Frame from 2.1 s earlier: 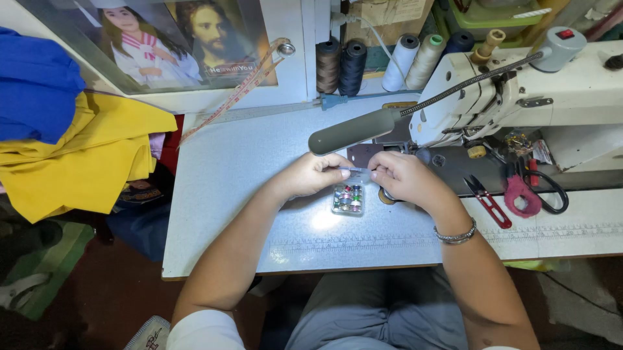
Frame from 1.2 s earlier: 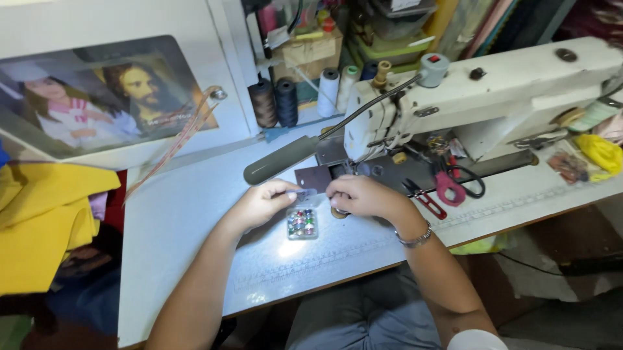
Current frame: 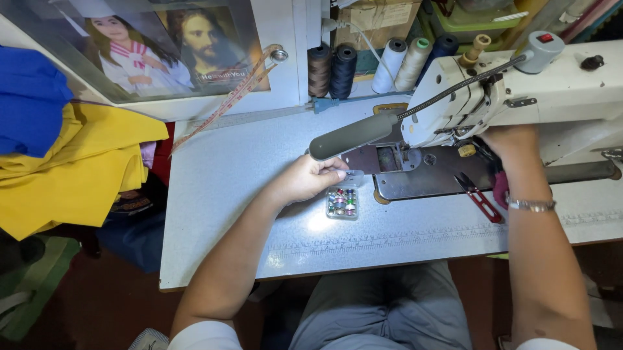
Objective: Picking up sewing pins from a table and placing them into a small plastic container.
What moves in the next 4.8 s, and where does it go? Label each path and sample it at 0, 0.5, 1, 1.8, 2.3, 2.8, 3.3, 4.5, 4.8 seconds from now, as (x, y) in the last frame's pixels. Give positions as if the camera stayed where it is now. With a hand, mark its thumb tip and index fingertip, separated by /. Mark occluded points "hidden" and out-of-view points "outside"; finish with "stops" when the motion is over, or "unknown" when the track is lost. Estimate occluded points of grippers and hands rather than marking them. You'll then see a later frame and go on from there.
clear plastic bobbin box: hidden (403, 191) (361, 156) (348, 167) (350, 168) stops
left hand: (345, 174)/(351, 168) (350, 208)/(350, 196) (351, 219)/(339, 192) (350, 182)/(343, 148) (341, 183)/(336, 158) (341, 186)/(341, 156) stops
right hand: (470, 143)/(479, 139) (396, 210)/(398, 169) (358, 168)/(363, 133) (346, 177)/(343, 154) (370, 141)/(362, 129) (372, 142)/(366, 130) (368, 146)/(365, 131) (364, 155)/(364, 131) (364, 153)/(364, 130)

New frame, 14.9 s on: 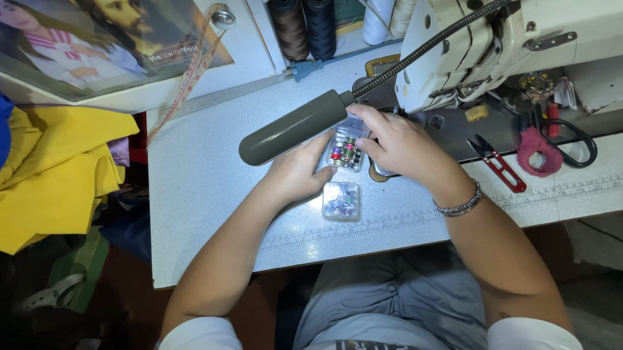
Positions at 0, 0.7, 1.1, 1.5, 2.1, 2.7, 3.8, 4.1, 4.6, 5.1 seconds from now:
right hand: (360, 141)/(349, 109) (360, 144)/(348, 112) (360, 147)/(347, 115) (361, 148)/(347, 115) (360, 147)/(347, 116) (361, 148)/(348, 117) (362, 147)/(348, 118) (363, 148)/(348, 118) (364, 152)/(348, 119) (365, 154)/(347, 120)

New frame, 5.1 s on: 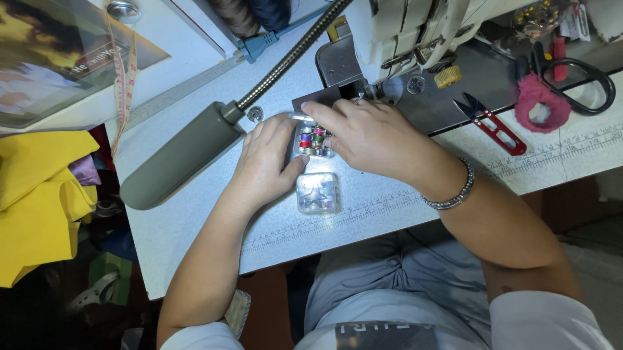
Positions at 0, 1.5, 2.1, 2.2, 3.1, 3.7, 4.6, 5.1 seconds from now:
right hand: (331, 140)/(304, 103) (332, 138)/(306, 104) (332, 139)/(306, 104) (332, 138)/(306, 103) (334, 140)/(305, 105) (333, 141)/(304, 106) (338, 147)/(309, 110) (339, 150)/(310, 112)

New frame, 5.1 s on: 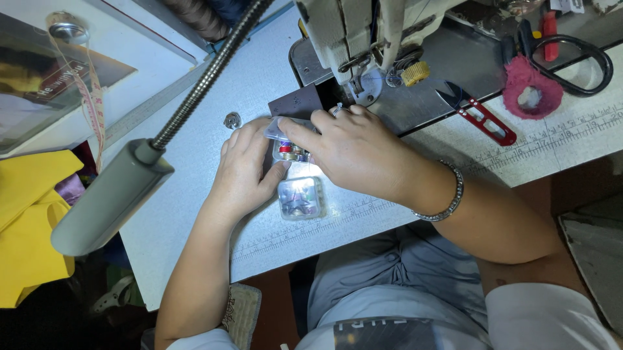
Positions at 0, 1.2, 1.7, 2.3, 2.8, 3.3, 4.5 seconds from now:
left hand: (285, 162)/(281, 124) (287, 162)/(283, 124) (287, 162)/(283, 123) (287, 162)/(283, 123) (289, 162)/(284, 123) (290, 161)/(285, 120) (292, 151)/(289, 118)
right hand: (315, 155)/(281, 118) (316, 156)/(289, 121) (316, 157)/(291, 123) (315, 156)/(292, 125) (319, 158)/(292, 122) (332, 145)/(300, 127) (322, 176)/(289, 153)

